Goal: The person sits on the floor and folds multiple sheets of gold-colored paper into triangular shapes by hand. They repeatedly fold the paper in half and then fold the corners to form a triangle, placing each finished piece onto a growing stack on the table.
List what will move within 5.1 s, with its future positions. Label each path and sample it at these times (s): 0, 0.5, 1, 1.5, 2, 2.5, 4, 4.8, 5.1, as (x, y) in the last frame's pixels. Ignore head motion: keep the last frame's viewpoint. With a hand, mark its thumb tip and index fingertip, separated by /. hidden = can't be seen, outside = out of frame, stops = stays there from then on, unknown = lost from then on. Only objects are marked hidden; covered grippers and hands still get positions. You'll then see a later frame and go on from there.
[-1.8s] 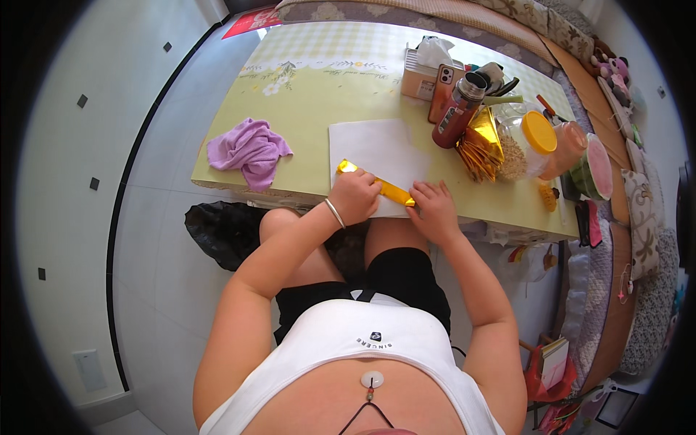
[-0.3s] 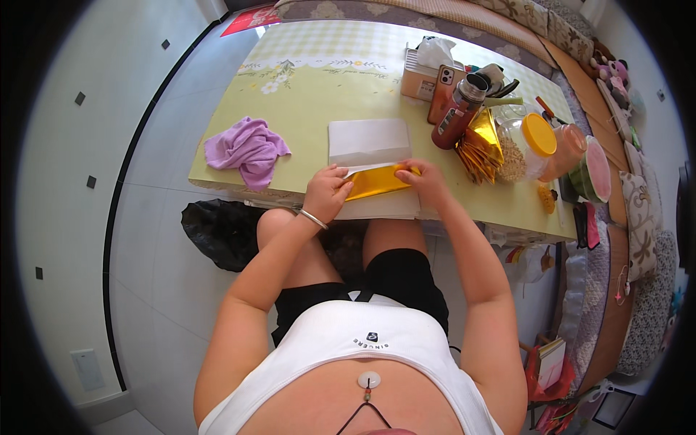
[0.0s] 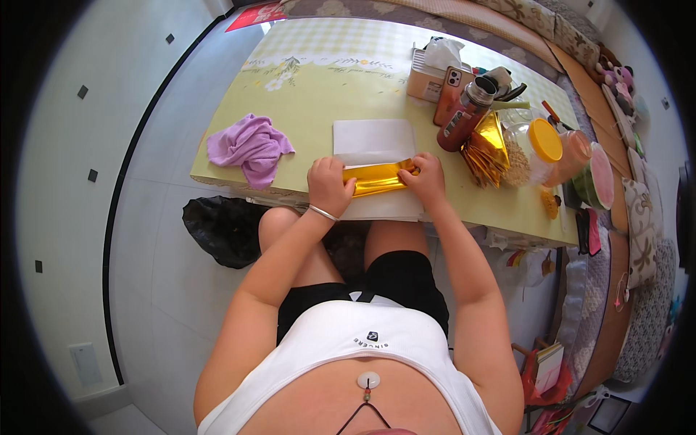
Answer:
gold foil paper sheet: (376, 176) (379, 177) (380, 175) (377, 178) (375, 168) (362, 159) (370, 183) (370, 177) (372, 174)
left hand: (352, 184)/(347, 168) (383, 215)/(377, 176) (384, 216)/(383, 177) (360, 219)/(358, 176) (342, 179)/(341, 177) (377, 181)/(370, 182) (344, 209)/(350, 195) (351, 176)/(339, 176) (351, 174)/(339, 174)
right hand: (401, 171)/(410, 168) (407, 169)/(417, 173) (409, 169)/(417, 164) (395, 206)/(402, 173) (401, 201)/(407, 176) (394, 182)/(401, 181) (388, 203)/(385, 192) (369, 193)/(376, 192) (368, 192)/(365, 173)

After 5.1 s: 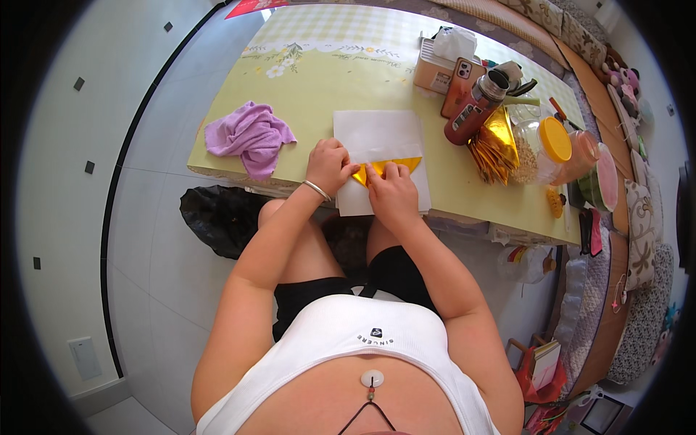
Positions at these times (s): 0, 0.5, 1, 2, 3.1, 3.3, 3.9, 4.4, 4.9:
gold foil paper sheet: (377, 166) (377, 168) (380, 174) (382, 172) (382, 153) (385, 155) (393, 166) stops
left hand: (355, 166)/(343, 165) (352, 191)/(356, 176) (363, 169)/(361, 152) (353, 179)/(353, 168) (339, 153)/(340, 152) (342, 156)/(343, 151) (354, 165)/(353, 165) stops
right hand: (373, 185)/(370, 165) (372, 187)/(369, 166) (399, 155)/(391, 132) (408, 180)/(409, 156) (418, 165)/(414, 158) (421, 168)/(418, 159) (425, 173)/(422, 174) (429, 173)/(424, 171) (436, 170)/(425, 177)

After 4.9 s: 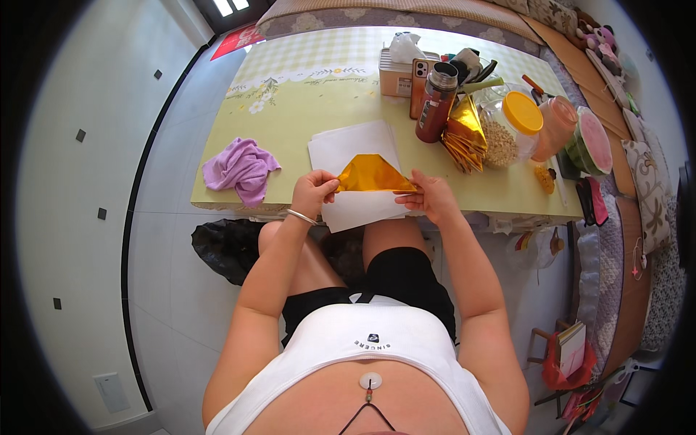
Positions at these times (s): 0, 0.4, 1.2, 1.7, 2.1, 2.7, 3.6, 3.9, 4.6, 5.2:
gold foil paper sheet: (371, 175) (367, 177) (366, 181) (368, 180) (373, 185) (427, 129) (465, 120) stops
gold foil paper sheet: hidden hidden hidden hidden hidden (377, 166) (377, 166) (341, 172) (326, 178) (328, 172)
stack of white-backed paper sheets: (353, 150) (353, 150) (353, 150) (353, 150) (353, 150) (353, 150) (353, 150) (349, 176) (304, 153) (304, 153)
left hand: (337, 179)/(336, 182) (334, 181)/(333, 183) (334, 182)/(333, 184) (336, 179)/(335, 181) (342, 192)/(339, 193) (421, 166)/(420, 167) (384, 161)/(380, 163) (340, 227)/(336, 198) (335, 233)/(334, 187) (325, 192)/(321, 192)
right hand: (412, 170)/(404, 179) (406, 177)/(399, 182) (401, 186)/(396, 188) (402, 188)/(400, 191) (407, 188)/(406, 189) (407, 185)/(410, 178) (410, 191)/(411, 180) (389, 220)/(380, 193) (402, 187)/(395, 179) (394, 177)/(400, 176)

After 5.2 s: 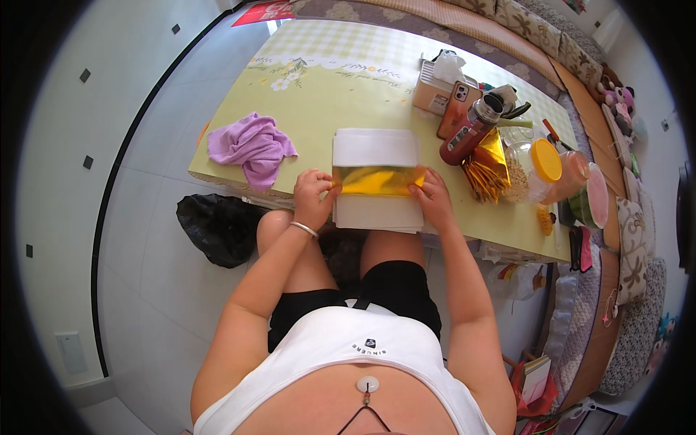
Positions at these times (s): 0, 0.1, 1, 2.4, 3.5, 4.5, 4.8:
left hand: (338, 190)/(333, 189) (338, 187)/(331, 189) (335, 183)/(329, 190) (353, 227)/(361, 186) (343, 167)/(342, 169) (346, 190)/(334, 187) (345, 191)/(334, 188)
right hand: (409, 190)/(413, 190) (406, 184)/(414, 188) (403, 174)/(411, 183) (374, 215)/(388, 176) (412, 171)/(411, 175) (408, 197)/(415, 200) (399, 195)/(403, 178)

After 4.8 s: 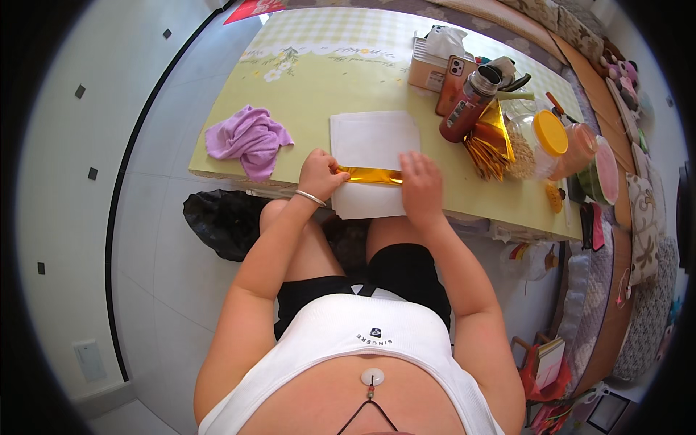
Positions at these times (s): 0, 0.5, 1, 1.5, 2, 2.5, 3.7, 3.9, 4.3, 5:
gold foil paper sheet: (375, 175) (375, 178) (373, 173) (367, 163) (374, 139) (377, 150) (370, 166) (374, 164) (368, 157) (375, 159)
stack of white-backed paper sheets: (375, 158) (375, 158) (375, 158) (375, 158) (389, 167) (380, 168) (377, 192) stops
left hand: (346, 176)/(334, 174) (359, 188)/(355, 158) (361, 202)/(341, 163) (378, 180)/(376, 179) (373, 181)/(368, 166) (370, 219)/(372, 187) (362, 183)/(348, 164) (359, 173)/(348, 158) (341, 159)/(335, 151) (381, 196)/(371, 158)
right hand: (400, 177)/(404, 159) (371, 205)/(374, 173) (408, 193)/(409, 174) (397, 193)/(400, 182) (418, 194)/(410, 176) (402, 206)/(395, 184) (397, 185)/(402, 181) (395, 166)/(400, 165) (394, 147)/(398, 147) (404, 152)/(406, 144)

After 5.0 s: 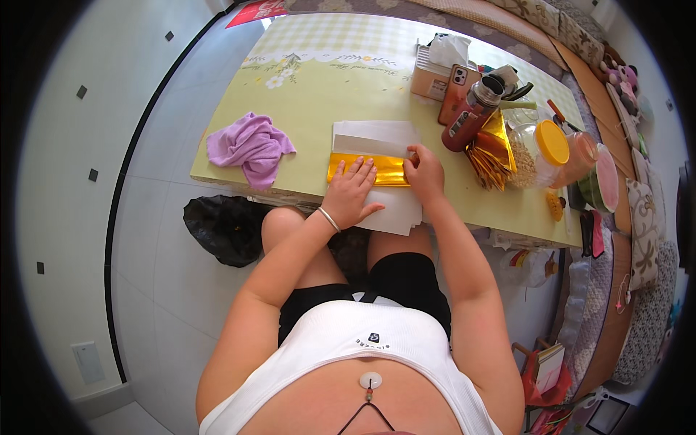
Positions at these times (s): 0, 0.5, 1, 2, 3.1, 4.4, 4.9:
gold foil paper sheet: (376, 167) (378, 167) (378, 166) (378, 163) (365, 154) (369, 172) (367, 175)
left hand: (382, 205)/(373, 167) (382, 205)/(376, 165) (382, 204)/(380, 165) (364, 188)/(363, 161) (378, 172)/(372, 179) (339, 193)/(347, 182) (338, 195)/(344, 188)
right hand: (406, 161)/(408, 153) (410, 164)/(409, 152) (410, 164)/(411, 151) (402, 190)/(401, 177) (380, 199)/(386, 166) (365, 196)/(374, 184) (367, 194)/(372, 188)

